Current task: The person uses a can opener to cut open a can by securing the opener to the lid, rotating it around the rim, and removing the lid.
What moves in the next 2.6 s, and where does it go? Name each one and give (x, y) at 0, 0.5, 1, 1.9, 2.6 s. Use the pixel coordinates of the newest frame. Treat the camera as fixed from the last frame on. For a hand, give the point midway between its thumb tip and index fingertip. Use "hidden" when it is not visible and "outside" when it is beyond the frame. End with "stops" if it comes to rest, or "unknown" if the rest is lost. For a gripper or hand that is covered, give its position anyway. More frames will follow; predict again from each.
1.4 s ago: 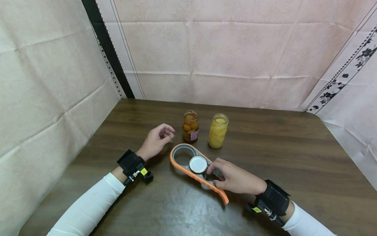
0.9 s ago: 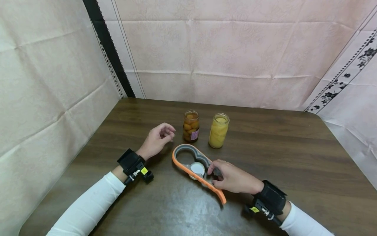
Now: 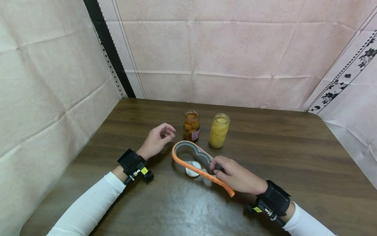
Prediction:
orange and gray jar opener: (200, 167) (206, 168) (211, 161) (241, 152) (253, 150)
right hand: (212, 171) (216, 173) (224, 165) (252, 156) (263, 153)

